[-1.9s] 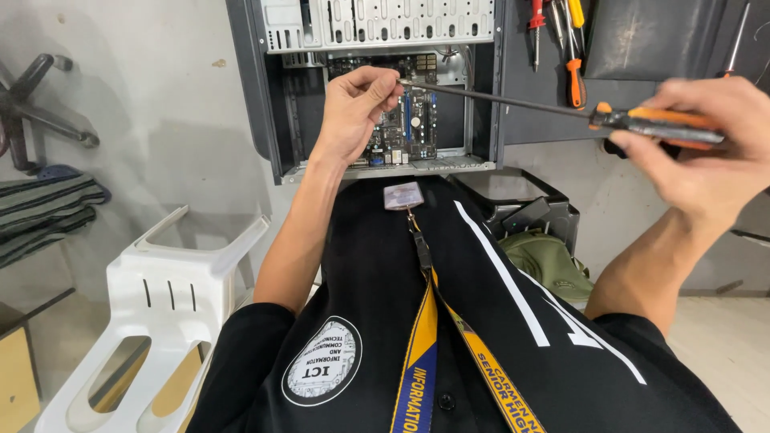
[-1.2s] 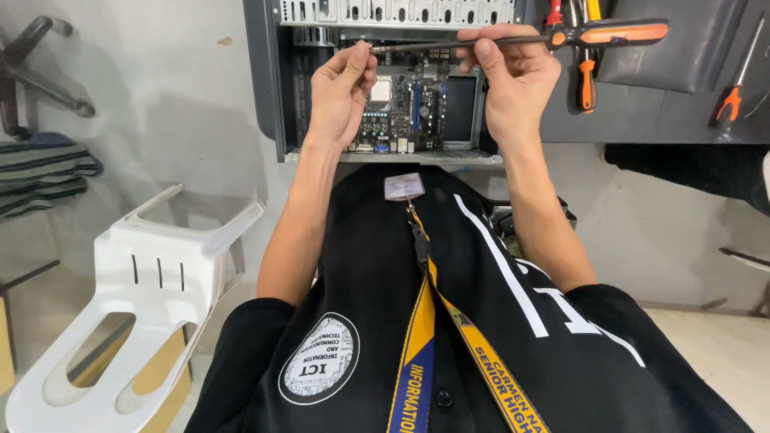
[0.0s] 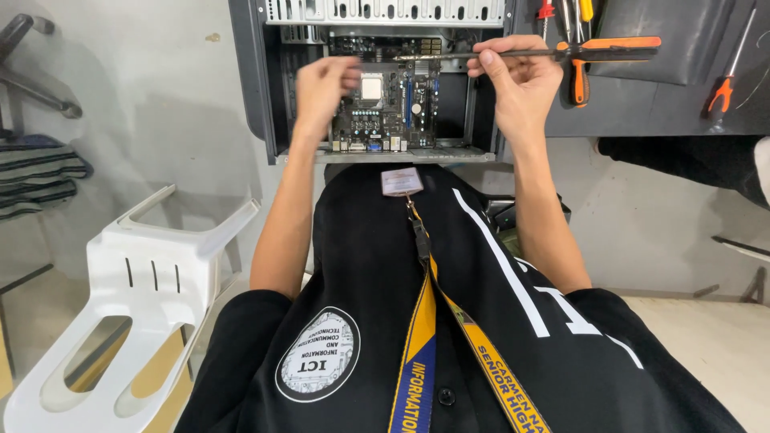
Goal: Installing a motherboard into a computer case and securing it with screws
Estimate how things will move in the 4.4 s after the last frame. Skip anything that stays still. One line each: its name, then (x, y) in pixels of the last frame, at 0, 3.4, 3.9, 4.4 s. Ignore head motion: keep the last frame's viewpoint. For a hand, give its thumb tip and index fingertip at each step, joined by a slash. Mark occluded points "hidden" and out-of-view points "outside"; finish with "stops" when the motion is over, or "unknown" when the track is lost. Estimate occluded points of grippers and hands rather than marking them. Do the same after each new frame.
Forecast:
long screwdriver with orange and black handle: (535, 52) hidden (340, 38) (333, 44)
right hand: (482, 49)/(489, 49) (330, 38)/(331, 40) (329, 38)/(329, 42) (324, 38)/(322, 42)

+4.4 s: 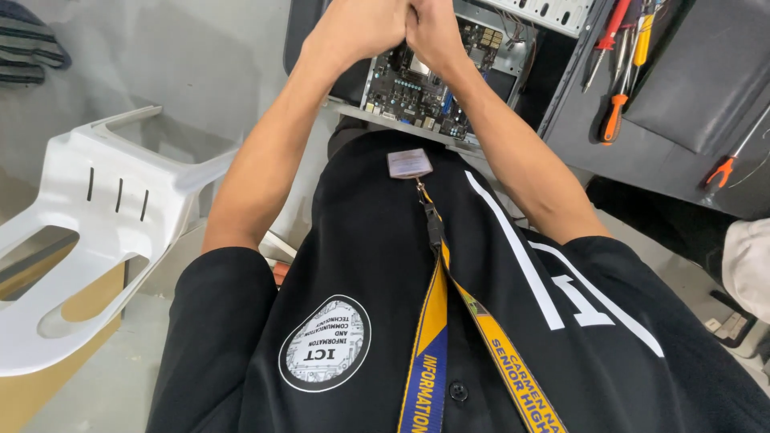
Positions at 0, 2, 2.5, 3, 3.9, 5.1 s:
long screwdriver with orange and black handle: (410, 12) hidden (410, 7) outside (591, 77) (593, 71)

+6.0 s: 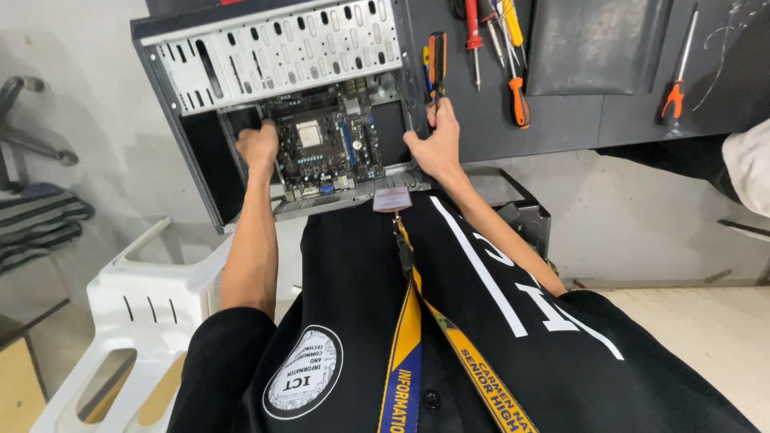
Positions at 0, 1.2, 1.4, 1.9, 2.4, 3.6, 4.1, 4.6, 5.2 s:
long screwdriver with orange and black handle: (436, 87) (437, 103) (493, 111) (466, 51) (414, 56) (428, 51) (429, 52) (424, 45) (438, 90)
left hand: (264, 125)/(260, 137) (254, 112)/(257, 133) (248, 109)/(260, 132) (252, 115)/(248, 129) (272, 119)/(264, 132) unknown
right hand: (414, 134)/(434, 124) (415, 136)/(431, 138) (474, 105)/(477, 128) (432, 68)/(444, 62) (400, 91)/(411, 90) (407, 86)/(418, 87) (407, 88)/(415, 86) (395, 77)/(431, 85) (436, 107)/(451, 74)

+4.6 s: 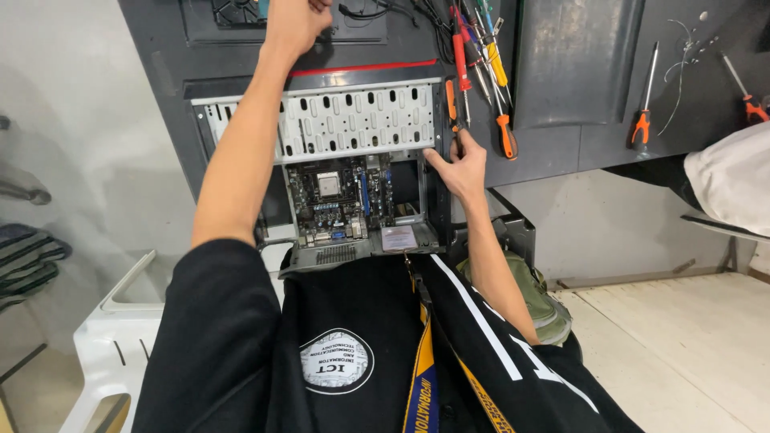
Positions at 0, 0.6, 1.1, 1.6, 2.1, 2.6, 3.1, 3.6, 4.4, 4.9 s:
long screwdriver with orange and black handle: (455, 123) (585, 277) (520, 350) (478, 350) (452, 245) (430, 204) (385, 204) (320, 202) (311, 206) (298, 216)
small silver screw: hidden (361, 196) (352, 244) (341, 254) (339, 211) (332, 207) (301, 239) hidden hidden hidden
left hand: (324, 8)/(324, 8) (358, 201)/(360, 190) (351, 249)/(354, 237) (338, 257)/(339, 247) (336, 216)/(339, 203) (328, 211)/(332, 202) (289, 215)/(300, 207) (245, 226)/(256, 217) (251, 227)/(263, 218) (299, 271)/(267, 248)
right hand: (427, 149)/(462, 156) (598, 303)/(586, 256) (532, 373)/(529, 331) (483, 383)/(489, 325) (408, 238)/(411, 235) (392, 208)/(400, 205) (355, 214)/(359, 209) (306, 217)/(304, 216) (302, 222)/(299, 219) (293, 233)/(299, 227)

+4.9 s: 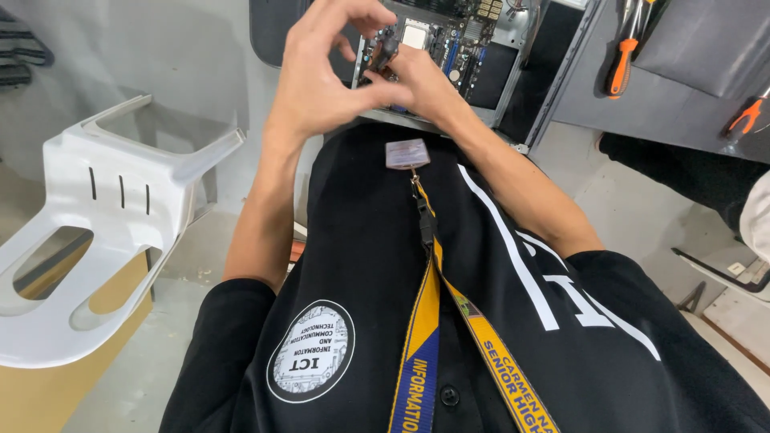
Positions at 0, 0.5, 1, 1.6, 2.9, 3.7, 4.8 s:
long screwdriver with orange and black handle: (384, 53) (378, 56) (367, 82) (366, 77) (367, 64) (376, 61) (388, 56)
left hand: (407, 88)/(389, 28) (388, 57)/(377, 43) (325, 86)/(393, 73) (332, 79)/(384, 62) (344, 67)/(381, 53) (334, 82)/(397, 37) (301, 35)/(323, 26)
right hand: (369, 75)/(379, 70) (370, 81)/(368, 56) (364, 78)/(359, 81) (361, 79)/(350, 64) (363, 71)/(357, 73) (355, 77)/(373, 71) (377, 66)/(368, 68)

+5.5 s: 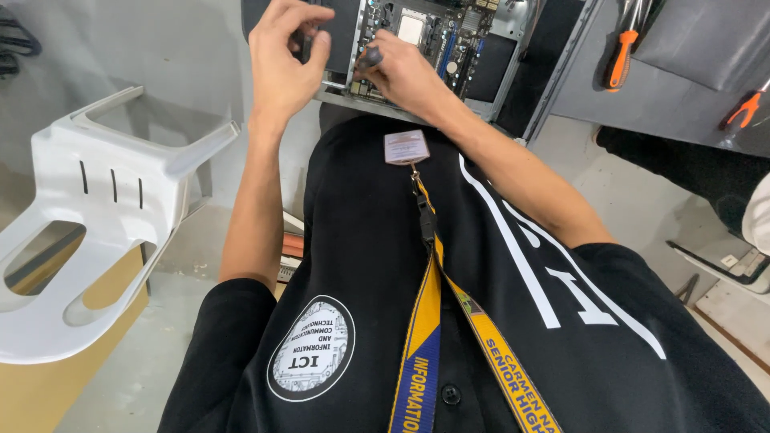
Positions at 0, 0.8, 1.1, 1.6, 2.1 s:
long screwdriver with orange and black handle: (369, 60) (370, 59) (373, 78) (378, 73) (362, 81)
left hand: (319, 36)/(333, 20) (379, 54)/(369, 2) (384, 76)/outside (375, 75)/outside (362, 85)/outside
right hand: (355, 70)/(361, 75) (375, 60)/(367, 71) (369, 65)/(354, 73) (357, 83)/(347, 71) (352, 84)/(340, 83)

